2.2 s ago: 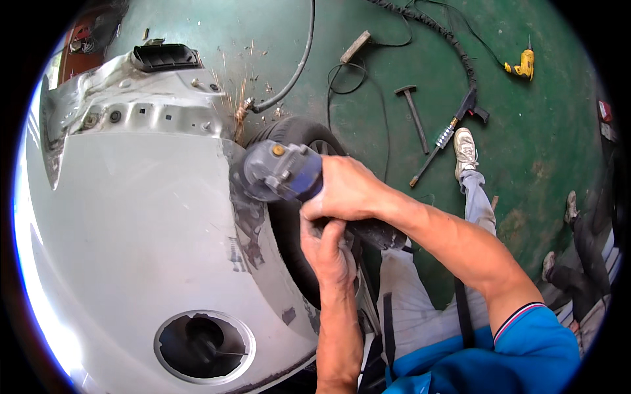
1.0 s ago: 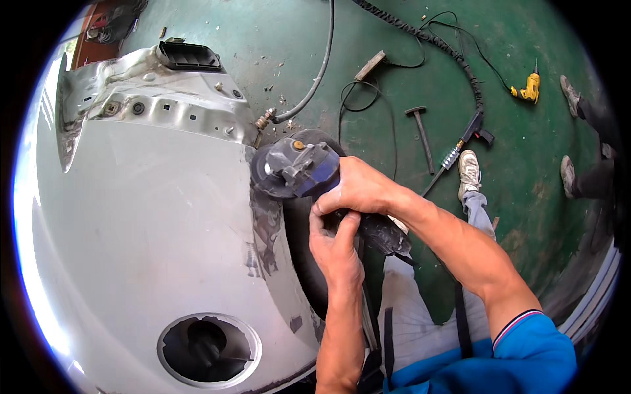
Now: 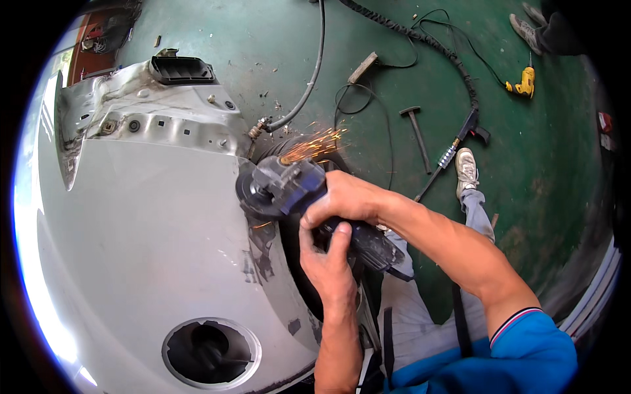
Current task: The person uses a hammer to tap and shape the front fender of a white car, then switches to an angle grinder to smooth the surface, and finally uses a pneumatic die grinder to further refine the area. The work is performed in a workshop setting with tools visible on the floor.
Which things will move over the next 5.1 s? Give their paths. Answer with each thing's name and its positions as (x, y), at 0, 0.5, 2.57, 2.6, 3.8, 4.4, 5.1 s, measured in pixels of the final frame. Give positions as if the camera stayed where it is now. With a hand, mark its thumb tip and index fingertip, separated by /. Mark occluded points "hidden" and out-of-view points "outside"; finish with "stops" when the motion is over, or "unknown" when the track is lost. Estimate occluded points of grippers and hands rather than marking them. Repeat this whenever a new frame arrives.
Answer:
blue and grey angle grinder: (309, 192) (311, 200) (421, 228) (429, 225) (385, 216) (349, 222) (358, 229)
left hand: (343, 223)/(320, 205) (343, 226)/(317, 210) (305, 315)/(282, 283) (300, 308)/(279, 273) (358, 298)/(334, 273) (365, 277)/(340, 259) (361, 286)/(340, 269)
right hand: (310, 221)/(311, 216) (309, 224)/(304, 214) (393, 257)/(384, 231) (396, 255)/(387, 230) (361, 248)/(361, 226) (339, 253)/(341, 233) (339, 269)/(337, 260)

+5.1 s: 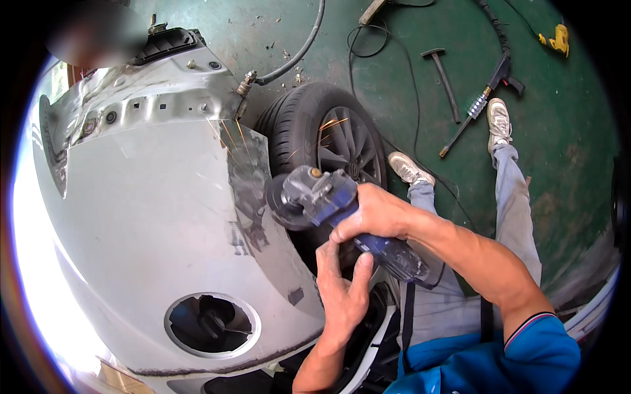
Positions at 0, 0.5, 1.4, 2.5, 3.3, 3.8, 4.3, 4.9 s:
blue and grey angle grinder: (338, 204) (329, 223) (385, 190) (399, 99) (386, 88) stops
slide hammer dent puller gun: (477, 106) (477, 106) (477, 106) (477, 106) (479, 115) (527, 117) (522, 149) (490, 160)
left hand: (366, 257)/(344, 235) (374, 272)/(347, 249) (433, 261)/(396, 231) (415, 120)/(402, 114) (443, 142)/(448, 153) (493, 117)/(498, 113) (410, 132)/(459, 146) (365, 141)/(401, 143)
right hand: (340, 236)/(341, 224) (338, 252)/(338, 222) (380, 213)/(381, 193) (437, 107)/(446, 89) (519, 93)/(520, 84) (590, 124)/(593, 114) (601, 157)/(581, 166) (582, 184)/(556, 170)

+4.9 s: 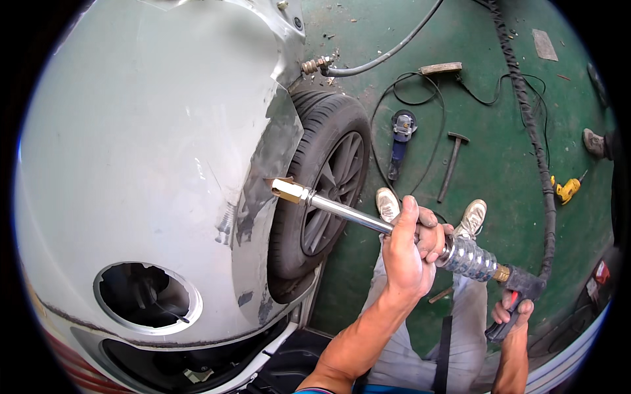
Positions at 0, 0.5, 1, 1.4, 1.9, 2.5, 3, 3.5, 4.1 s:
slide hammer dent puller gun: (468, 259) (480, 261) (477, 258) (480, 257) (479, 250) stops
left hand: (402, 200)/(430, 221) (406, 197)/(438, 216) (446, 218)/(464, 217) (453, 216)/(457, 204) (318, 184)/(331, 175) (282, 173)/(303, 177) (272, 176)/(292, 179) (274, 180)/(297, 173) (449, 221)/(461, 217)
right hand: (524, 307)/(509, 288) (535, 317)/(520, 298) (535, 309)/(519, 288) (537, 304)/(519, 283) (537, 299)/(520, 280) (541, 298)/(525, 281) (539, 293)/(523, 277) (542, 296)/(524, 278) (541, 292)/(524, 272)

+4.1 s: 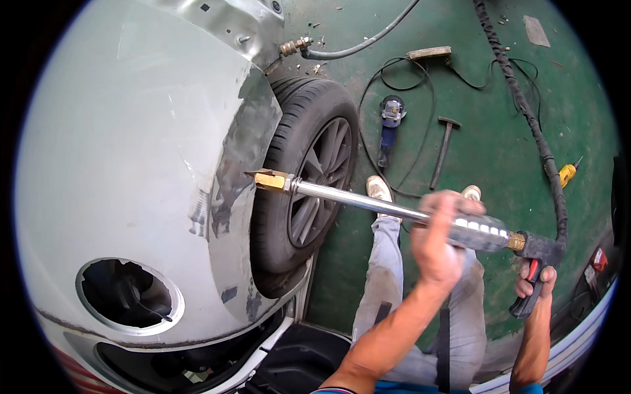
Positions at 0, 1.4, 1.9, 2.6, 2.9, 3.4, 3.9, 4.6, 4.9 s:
left hand: (443, 201)/(456, 196) (254, 147)/(277, 150) (454, 200)/(458, 195) (266, 147)/(283, 149) (248, 158)/(273, 161) (240, 137)/(265, 136) (241, 136)/(266, 132) (438, 198)/(452, 193) (280, 169)/(305, 153)

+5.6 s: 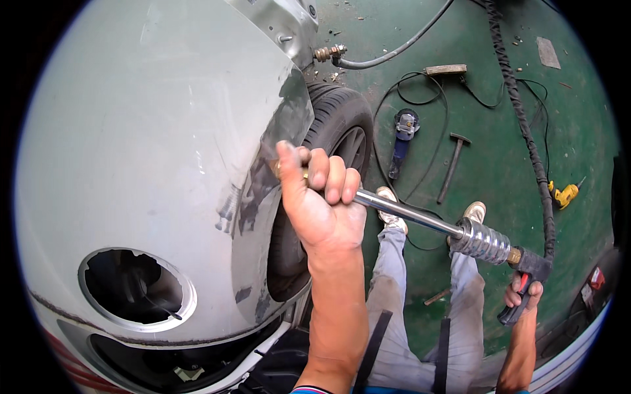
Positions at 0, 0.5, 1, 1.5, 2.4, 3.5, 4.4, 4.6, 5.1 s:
slide hammer dent puller gun: (482, 242) (480, 242) (482, 241) (454, 242) (482, 241) (482, 230) (465, 229) (471, 231) (481, 231)
left hand: (280, 148)/(304, 154) (279, 159)/(306, 167) (281, 167)/(308, 158) (443, 216)/(452, 216) (271, 162)/(294, 169) (296, 136)/(307, 144) (442, 197)/(451, 193) (359, 174)/(374, 166) (293, 135)/(304, 141)
right hand: (534, 287)/(519, 276) (534, 287)/(518, 278) (533, 288)/(516, 275) (532, 283)/(513, 267) (533, 288)/(515, 277) (531, 278)/(515, 267) (531, 274)/(512, 264) (529, 281)/(512, 270) (526, 280)/(507, 264)

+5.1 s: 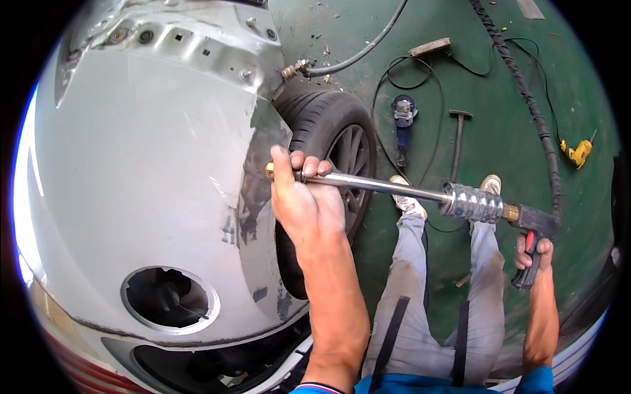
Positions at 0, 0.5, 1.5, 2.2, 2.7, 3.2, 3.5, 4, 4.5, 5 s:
slide hammer dent puller gun: (473, 204) (466, 203) (469, 201) (472, 206) (498, 218) (488, 243) (474, 240) (468, 237) (466, 241) (464, 233)
left hand: (272, 151)/(283, 153) (280, 248)/(273, 197) (288, 276)/(280, 228) (281, 298)/(273, 254) (276, 258)/(263, 220) (364, 208)/(384, 200) (354, 201)/(378, 200) (346, 202)/(371, 201) (348, 205)/(371, 204) (427, 206)/(438, 207)
right hand: (542, 250)/(521, 234) (531, 263)/(508, 243) (528, 274)/(508, 245) (539, 268)/(517, 244) (564, 268)/(545, 250) (559, 277)/(537, 279) (549, 276)/(529, 277) (545, 272)/(525, 274) (541, 277)/(522, 277) (543, 269)/(522, 267)

